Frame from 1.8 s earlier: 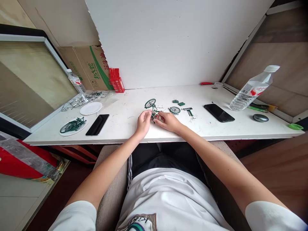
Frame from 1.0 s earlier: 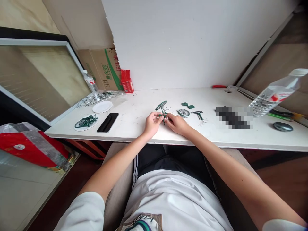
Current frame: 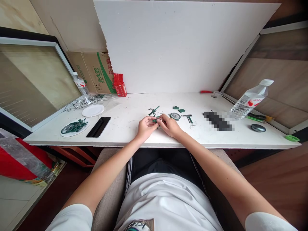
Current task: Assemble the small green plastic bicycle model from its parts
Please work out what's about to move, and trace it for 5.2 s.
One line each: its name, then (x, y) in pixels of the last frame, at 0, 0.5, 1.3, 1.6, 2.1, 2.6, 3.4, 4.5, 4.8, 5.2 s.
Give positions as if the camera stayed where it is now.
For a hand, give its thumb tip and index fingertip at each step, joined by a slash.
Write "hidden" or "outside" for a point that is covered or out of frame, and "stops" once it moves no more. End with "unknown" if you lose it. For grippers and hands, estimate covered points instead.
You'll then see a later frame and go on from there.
left hand: (160, 123)/(156, 119) (160, 123)/(156, 119) (160, 122)/(157, 117) (159, 121)/(158, 116) (160, 122)/(158, 116) (158, 120)/(157, 115) (155, 118)/(154, 114) stops
right hand: (158, 121)/(159, 121) (159, 121)/(159, 121) (160, 119)/(160, 120) (160, 119)/(160, 116) (161, 117)/(160, 118) (159, 119)/(158, 118) (159, 121)/(158, 118) (159, 121)/(157, 119) (159, 120)/(158, 117) (166, 117)/(160, 109)

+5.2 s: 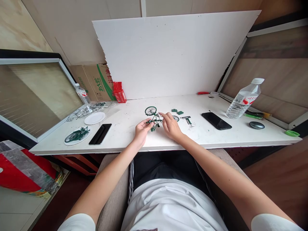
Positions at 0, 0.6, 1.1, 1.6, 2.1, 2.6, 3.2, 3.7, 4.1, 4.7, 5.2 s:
small black screwdriver: (160, 120) (160, 122) (160, 122) (160, 122) (160, 122) (160, 123) (160, 123) (159, 123) (158, 126) (157, 128) (156, 131)
right hand: (164, 120)/(158, 113) (160, 123)/(157, 122) (158, 123)/(156, 123) (159, 124)/(155, 122) (159, 124)/(155, 123) (159, 124)/(156, 124) (158, 123)/(159, 127) (158, 122)/(157, 127) (154, 128)/(157, 129) (154, 131)/(154, 126) (155, 131)/(152, 128)

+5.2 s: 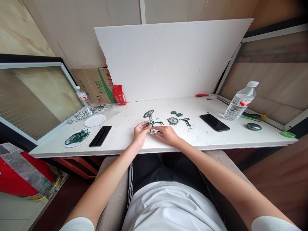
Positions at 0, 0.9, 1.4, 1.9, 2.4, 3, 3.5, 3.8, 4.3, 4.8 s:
green model bicycle frame with front wheel: (150, 121) (148, 119) (151, 121) (153, 120) (156, 119) (157, 122) (152, 122) stops
left hand: (153, 125)/(149, 121) (152, 124)/(147, 121) (151, 128)/(151, 122) (152, 130)/(155, 126) (147, 120)/(145, 116) (151, 123)/(153, 123) (151, 124)/(151, 123) stops
right hand: (155, 133)/(151, 130) (160, 123)/(159, 124) (161, 126)/(163, 127) (158, 125)/(158, 116) (163, 120)/(162, 114) (161, 126)/(160, 116) (161, 130)/(160, 118) (166, 128)/(166, 130) (161, 120)/(160, 123) (159, 122)/(158, 125)

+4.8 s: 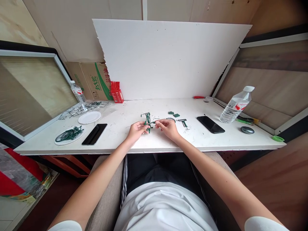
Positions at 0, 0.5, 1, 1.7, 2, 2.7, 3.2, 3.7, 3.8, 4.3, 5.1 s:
green model bicycle frame with front wheel: (147, 122) (147, 122) (147, 122) (148, 122) (147, 122) (148, 122) (148, 122) (149, 122) (148, 121) (141, 120) (142, 121)
right hand: (156, 122)/(155, 124) (156, 122)/(155, 126) (156, 123)/(154, 125) (158, 125)/(153, 127) (156, 126)/(151, 123) (157, 125)/(152, 122) (157, 126)/(153, 120) (157, 125)/(153, 121) (157, 125)/(154, 120) (156, 131)/(153, 130) (155, 125)/(155, 127)

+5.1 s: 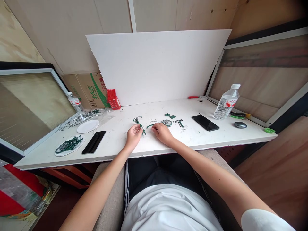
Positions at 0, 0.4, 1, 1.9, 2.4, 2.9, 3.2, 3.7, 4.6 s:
right hand: (152, 128)/(153, 130) (152, 125)/(152, 126) (152, 126)/(151, 127) (152, 127)/(150, 128) (154, 126)/(151, 129) (151, 133)/(147, 132) (152, 133)/(150, 134) (154, 127)/(154, 128) (168, 128)/(165, 128)

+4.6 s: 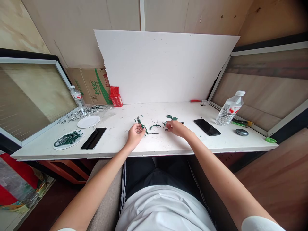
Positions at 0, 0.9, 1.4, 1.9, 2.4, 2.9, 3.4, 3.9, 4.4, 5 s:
green model bicycle frame with front wheel: (141, 124) (142, 126) (144, 127) (147, 126) stops
left hand: (146, 129)/(142, 126) (147, 132)/(144, 129) (149, 134)/(146, 130) (149, 134)/(147, 129) stops
right hand: (169, 130)/(166, 129) (153, 132)/(150, 133) (153, 133)/(149, 134) (152, 133)/(148, 135) (152, 133)/(149, 135) (151, 133)/(149, 131) (150, 133)/(150, 129) (157, 124)/(157, 120) (177, 118)/(176, 114) (179, 123)/(176, 116)

